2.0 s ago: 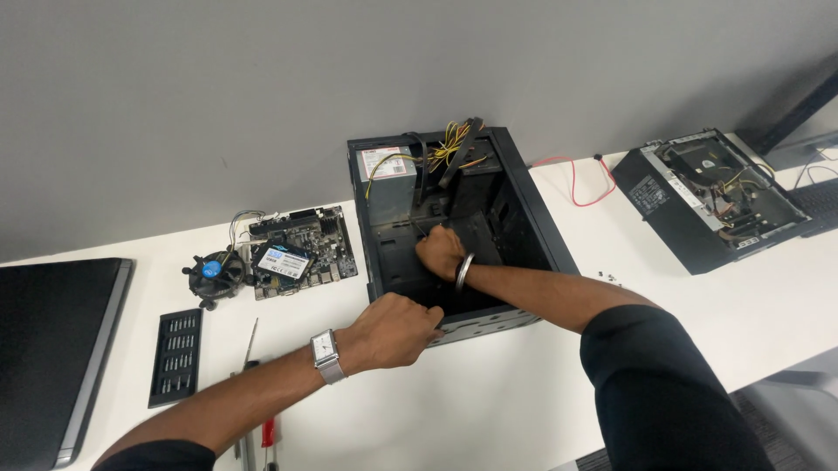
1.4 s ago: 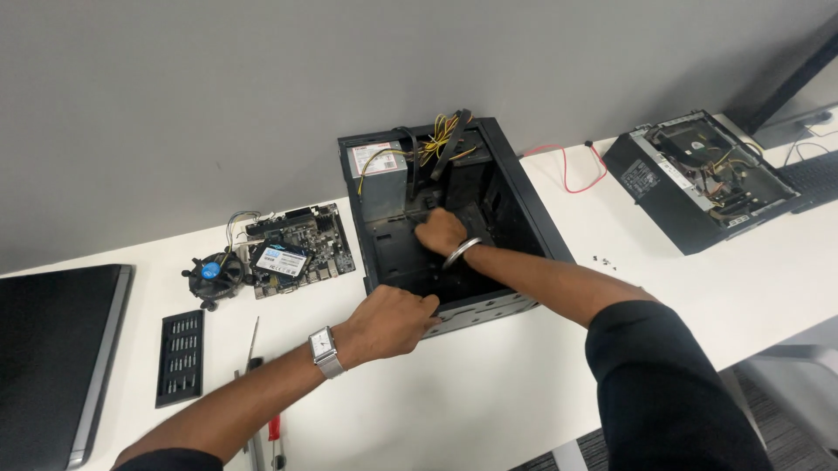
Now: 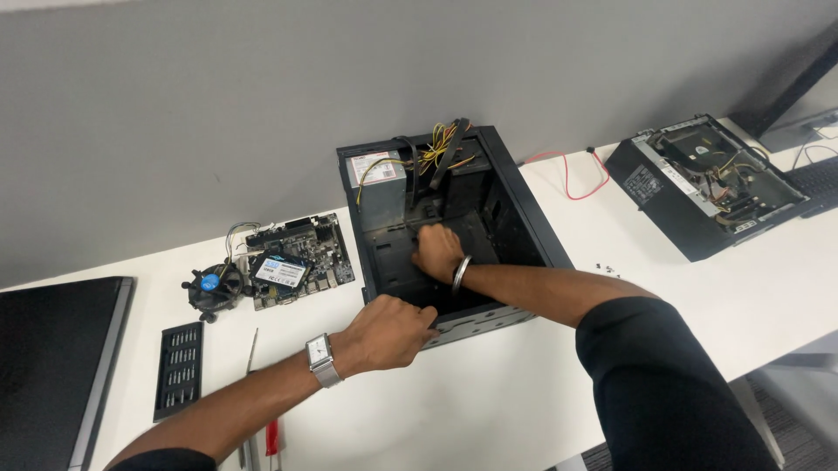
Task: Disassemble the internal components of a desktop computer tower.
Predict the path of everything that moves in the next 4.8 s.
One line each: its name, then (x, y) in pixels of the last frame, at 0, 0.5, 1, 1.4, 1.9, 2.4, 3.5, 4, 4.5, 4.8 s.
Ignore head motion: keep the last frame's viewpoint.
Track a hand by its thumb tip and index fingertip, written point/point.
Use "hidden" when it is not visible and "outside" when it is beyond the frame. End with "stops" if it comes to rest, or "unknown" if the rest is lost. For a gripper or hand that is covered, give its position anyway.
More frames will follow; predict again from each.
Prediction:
right hand: (419, 253)/(427, 248) (417, 259)/(423, 252) (421, 249)/(419, 232) (426, 234)/(419, 229) (423, 239)/(421, 244) stops

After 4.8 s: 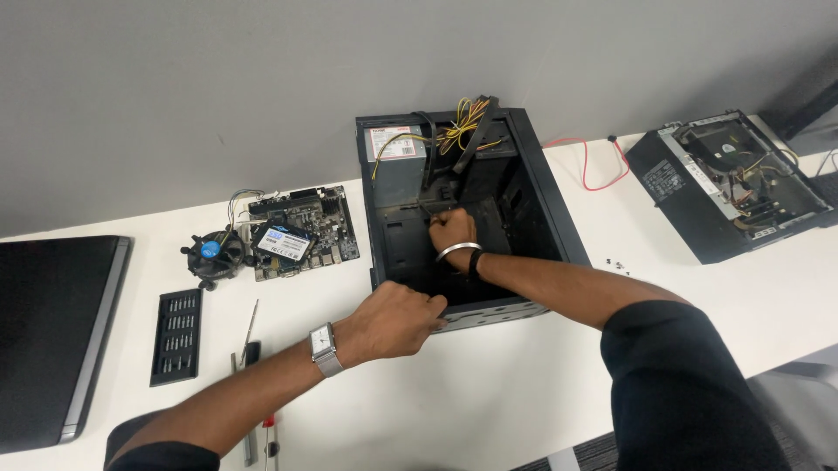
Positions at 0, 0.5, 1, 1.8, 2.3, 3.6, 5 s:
blue-handled screwdriver: (433, 218) (432, 218) hidden hidden (425, 213) (427, 217) (484, 258)
left hand: (441, 328)/(421, 320) (440, 329)/(419, 322) (441, 328)/(421, 322) (440, 329)/(419, 321) (440, 327)/(421, 321) (434, 321)/(418, 316) (401, 215)/(386, 206)
right hand: (435, 220)/(432, 220) (430, 221)/(433, 221) (430, 230)/(434, 228) (426, 239)/(434, 230) (428, 225)/(432, 211) (426, 234)/(433, 225) (491, 268)/(495, 269)

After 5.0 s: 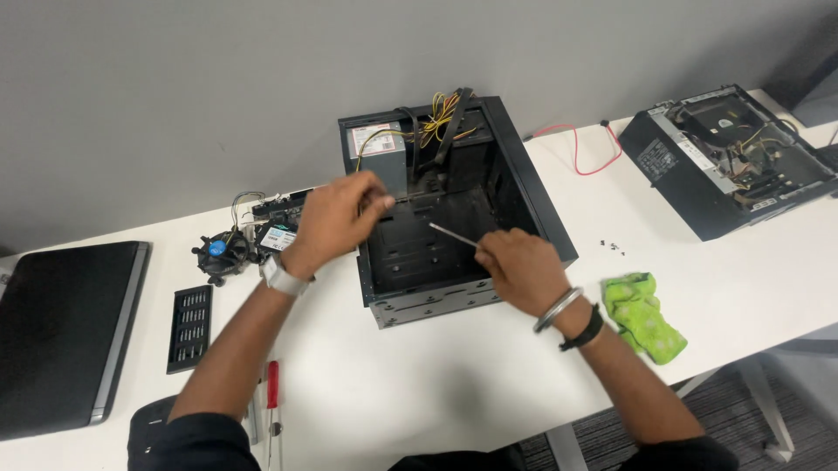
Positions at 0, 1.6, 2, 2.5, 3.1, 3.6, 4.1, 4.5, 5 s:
black computer tower case: (452, 209) (483, 231) (489, 215) (514, 197) (490, 237) (451, 265) (434, 274) (440, 273) (435, 288)
blue-handled screwdriver: (471, 242) (440, 113) (404, 211) (502, 230) (622, 253) (490, 400) (492, 426) (531, 419) (544, 333)
left hand: (393, 205)/(380, 197) (487, 367)/(469, 352) (416, 301)/(364, 281) (466, 190)/(457, 140) (447, 146)/(431, 157) (411, 198)/(360, 191) (530, 148)/(543, 133) (552, 134)/(550, 145) (563, 149)/(559, 174)
right hand: (478, 251)/(482, 252) (411, 125)/(419, 135) (421, 227)/(423, 210) (582, 269)/(585, 209) (609, 253)/(633, 211) (497, 371)/(492, 358) (492, 391)/(490, 386) (514, 373)/(513, 361) (550, 337)/(564, 329)

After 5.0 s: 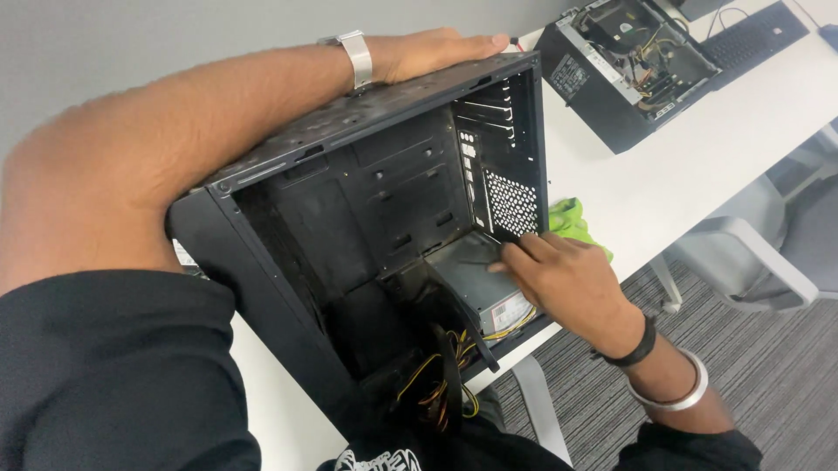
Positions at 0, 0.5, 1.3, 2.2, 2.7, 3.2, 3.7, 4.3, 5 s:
blue-handled screwdriver: (498, 264) (451, 232) (442, 194) (421, 193) (418, 195) (412, 199) (414, 222) (423, 227) hidden
left hand: (499, 48)/(491, 80) (494, 52)/(489, 62) (486, 49)/(473, 64) (481, 51)/(469, 67) (482, 53)/(468, 65) (490, 50)/(485, 62) (488, 49)/(480, 68) (516, 59)/(504, 79) (483, 59)/(476, 74)
right hand: (503, 267)/(516, 257) (442, 237)/(443, 222) (426, 180)/(423, 168) (406, 178)/(410, 182) (404, 181)/(407, 181) (402, 190)/(402, 194) (402, 178)/(405, 202) (412, 177)/(423, 200) (392, 193)/(399, 216)

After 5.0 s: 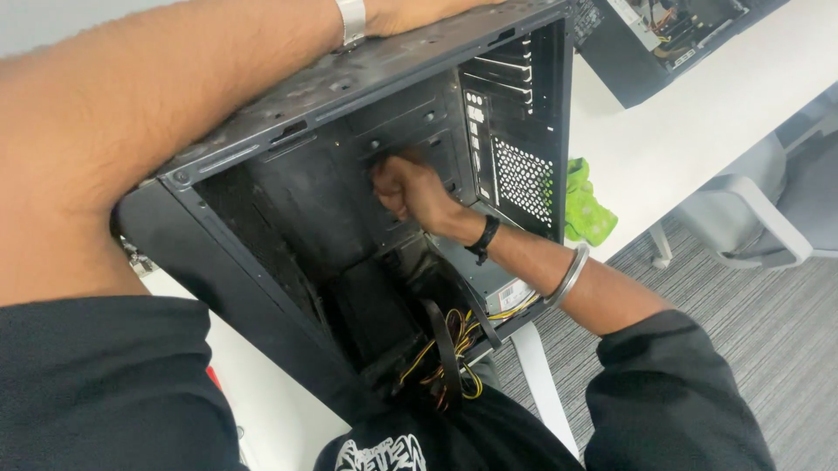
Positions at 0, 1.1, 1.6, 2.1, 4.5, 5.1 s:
black computer tower case: (361, 209) hidden hidden (352, 214) (329, 189) (333, 245)
right hand: (389, 162)/(396, 189) (391, 145)/(398, 183) (357, 173)/(399, 200) (430, 131)/(399, 151) (491, 217)/(481, 231) (497, 205)/(491, 213)

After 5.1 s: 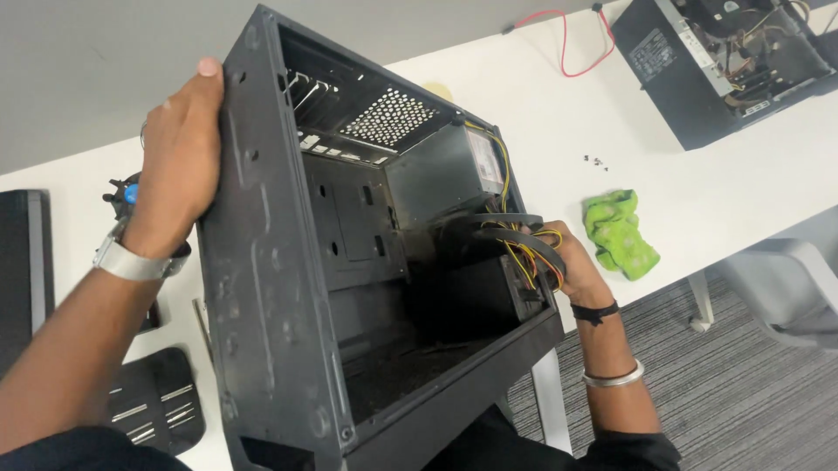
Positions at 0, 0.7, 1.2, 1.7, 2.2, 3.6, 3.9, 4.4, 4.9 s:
black computer tower case: (373, 242) (435, 183) (445, 155) (469, 157) (447, 153) stops
blue-handled screwdriver: hidden hidden hidden hidden (492, 113) (461, 31) (426, 33) (459, 14) (432, 7)
left hand: (206, 64)/(223, 114) (276, 211)/(301, 218) (353, 263)/(338, 235) (398, 305)/(373, 260) (358, 198)/(337, 159) (378, 142)/(385, 102) (374, 134)/(384, 101) (354, 114)/(356, 102) (340, 120)/(343, 93)
right hand: (534, 233)/(526, 240) (530, 75)/(516, 72) (477, 55)/(476, 35) (482, 47)/(472, 28) (435, 184)/(439, 166) outside outside/(408, 45) outside/(441, 13) (419, 2)/outside

